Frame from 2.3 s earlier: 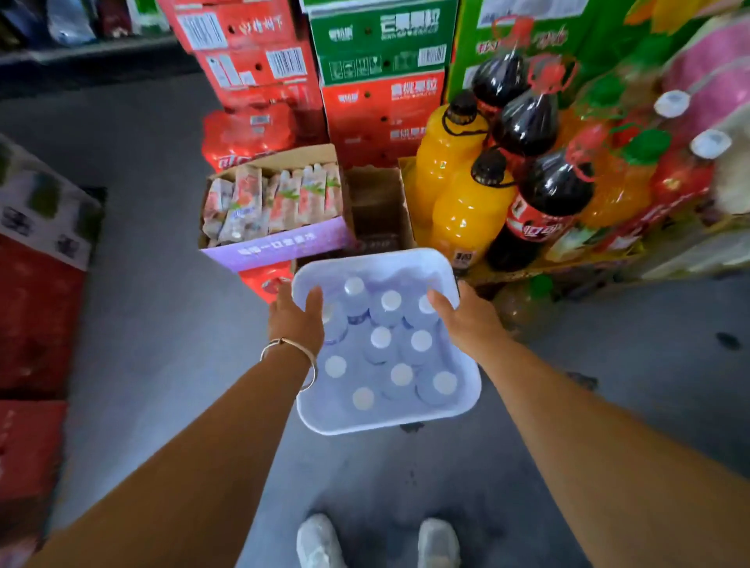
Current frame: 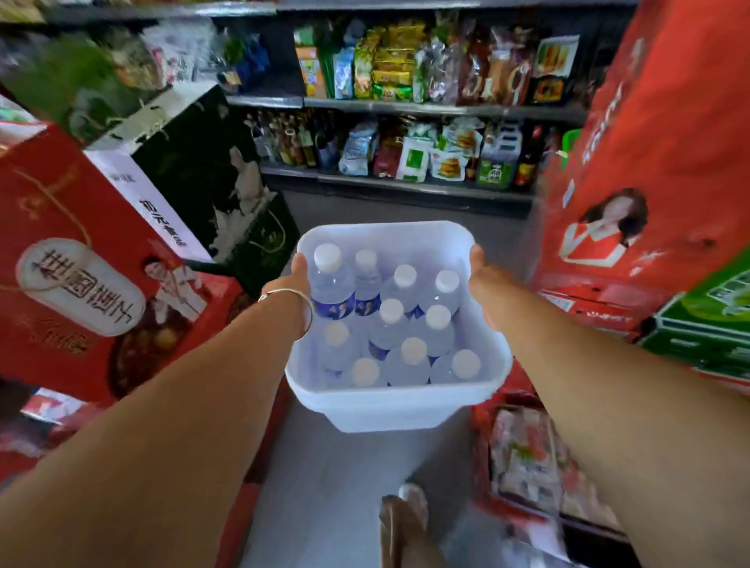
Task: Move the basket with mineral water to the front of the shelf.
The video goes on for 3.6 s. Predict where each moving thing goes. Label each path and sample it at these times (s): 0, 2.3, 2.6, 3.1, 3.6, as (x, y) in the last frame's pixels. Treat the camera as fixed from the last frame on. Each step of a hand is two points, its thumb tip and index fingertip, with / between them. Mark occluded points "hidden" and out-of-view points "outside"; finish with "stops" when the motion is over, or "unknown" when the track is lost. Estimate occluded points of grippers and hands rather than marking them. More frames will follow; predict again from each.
white plastic basket: (396, 322) (165, 86) (128, 83) (74, 73) (35, 63)
left hand: (300, 249)/(288, 282) (113, 78)/(128, 101) (73, 72)/(88, 97) (19, 62)/(36, 84) outside
right hand: (477, 253)/(478, 261) (166, 56)/(182, 71) (131, 54)/(150, 71) (76, 44)/(98, 60) (49, 37)/(65, 49)

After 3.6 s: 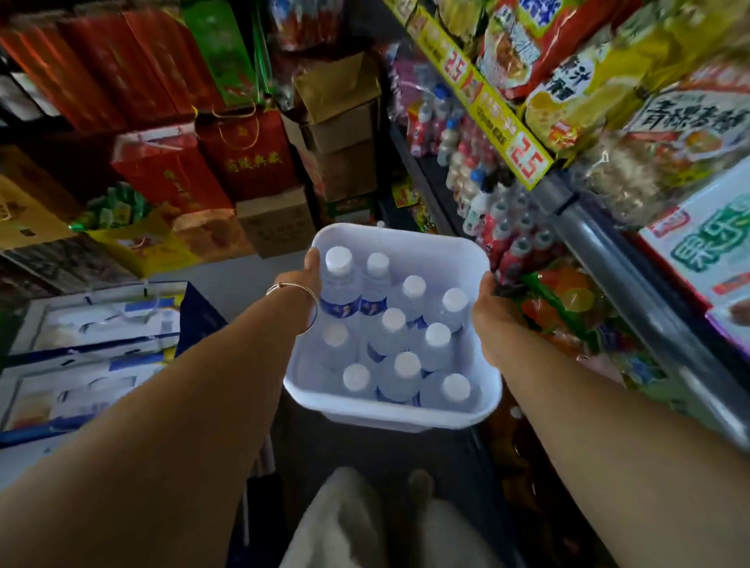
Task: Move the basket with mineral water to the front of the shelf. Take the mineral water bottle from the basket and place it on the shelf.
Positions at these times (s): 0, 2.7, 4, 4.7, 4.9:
white plastic basket: (393, 327) (388, 257) (384, 255) hidden hidden
blue-label water bottle: (340, 289) (340, 289) (391, 153) outside outside
left hand: (318, 243)/(312, 279) (411, 227)/(407, 232) (398, 225)/(426, 219) (409, 11)/outside outside
right hand: (493, 273)/(501, 290) (413, 304)/(423, 323) (394, 225)/(416, 231) outside outside

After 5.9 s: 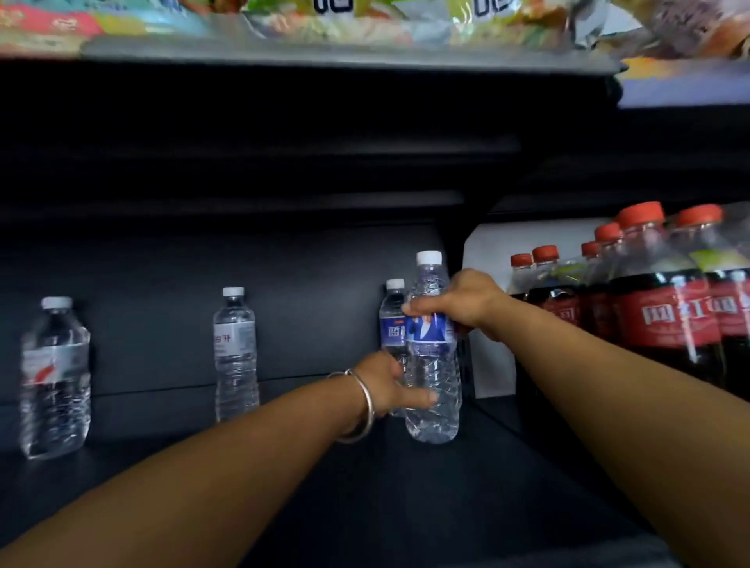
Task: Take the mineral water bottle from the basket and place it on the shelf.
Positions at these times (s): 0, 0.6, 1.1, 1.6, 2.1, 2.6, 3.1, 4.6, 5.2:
blue-label water bottle: (430, 349) (416, 359) (417, 357) (402, 357) (359, 355) (363, 351) (356, 351) stops
left hand: (436, 397)/(409, 378) (421, 397)/(420, 385) (442, 393)/(412, 379) (421, 400)/(406, 387) (376, 394)/(364, 378) (373, 385)/(354, 369) (362, 408)/(349, 395) unknown
right hand: (399, 309)/(429, 309) (404, 300)/(417, 317) (405, 303)/(416, 309) (397, 318)/(410, 311) (372, 323)/(373, 319) (404, 339)/(391, 325) (424, 354)/(403, 331) unknown

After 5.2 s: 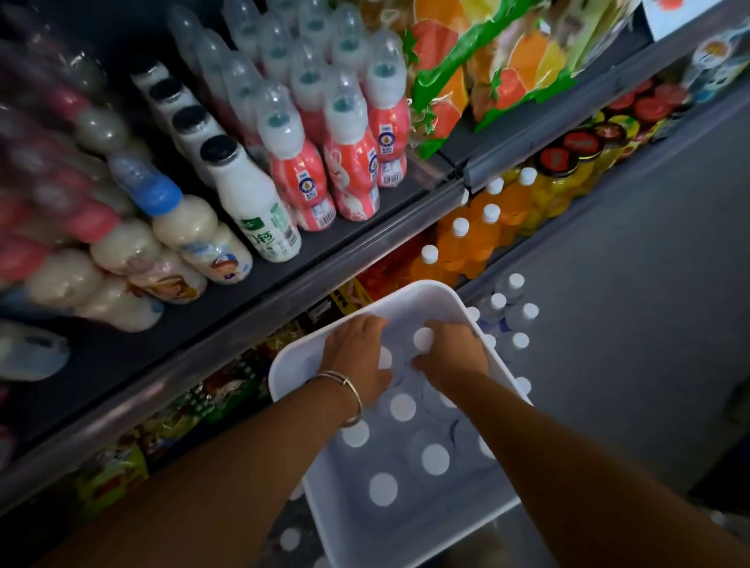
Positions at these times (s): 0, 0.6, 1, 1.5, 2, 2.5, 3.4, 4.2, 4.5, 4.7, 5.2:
left hand: (395, 359)/(386, 312) (601, 180)/(436, 52) unknown

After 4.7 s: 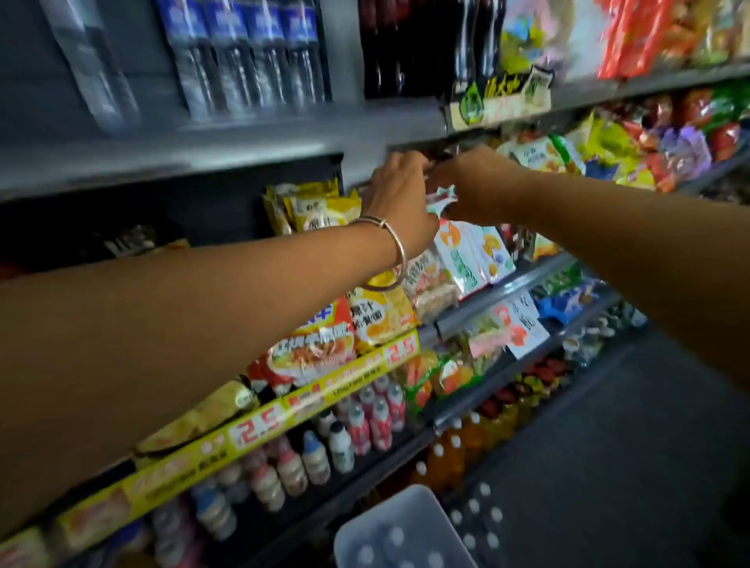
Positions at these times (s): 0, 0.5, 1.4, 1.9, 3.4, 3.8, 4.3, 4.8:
blue-label water bottle: hidden (429, 556) (431, 556) (422, 459) (319, 9) (314, 27) stops
left hand: (433, 210)/(424, 169) (409, 498)/(407, 469) (401, 551)/(406, 526) (403, 471)/(405, 463) (332, 40)/(316, 27) (334, 43)/(287, 30) (327, 69)/(288, 44) (323, 83)/(298, 76)
right hand: (444, 205)/(431, 189) (431, 501)/(425, 484) outside/(429, 543) (414, 461)/(421, 447) outside outside (302, 1)/outside (306, 3)/outside

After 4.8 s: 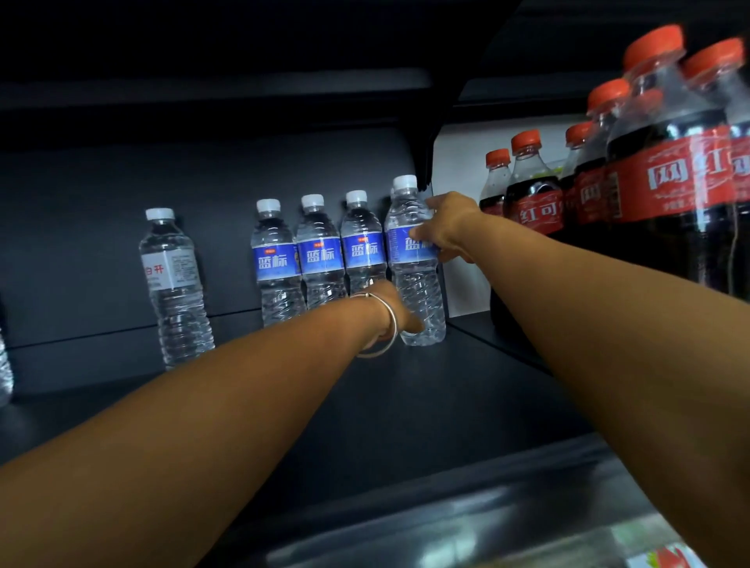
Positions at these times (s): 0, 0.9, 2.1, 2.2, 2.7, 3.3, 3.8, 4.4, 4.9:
left hand: (426, 326)/(395, 312) outside/(521, 490) unknown
right hand: (409, 238)/(419, 223) outside/(589, 479) unknown

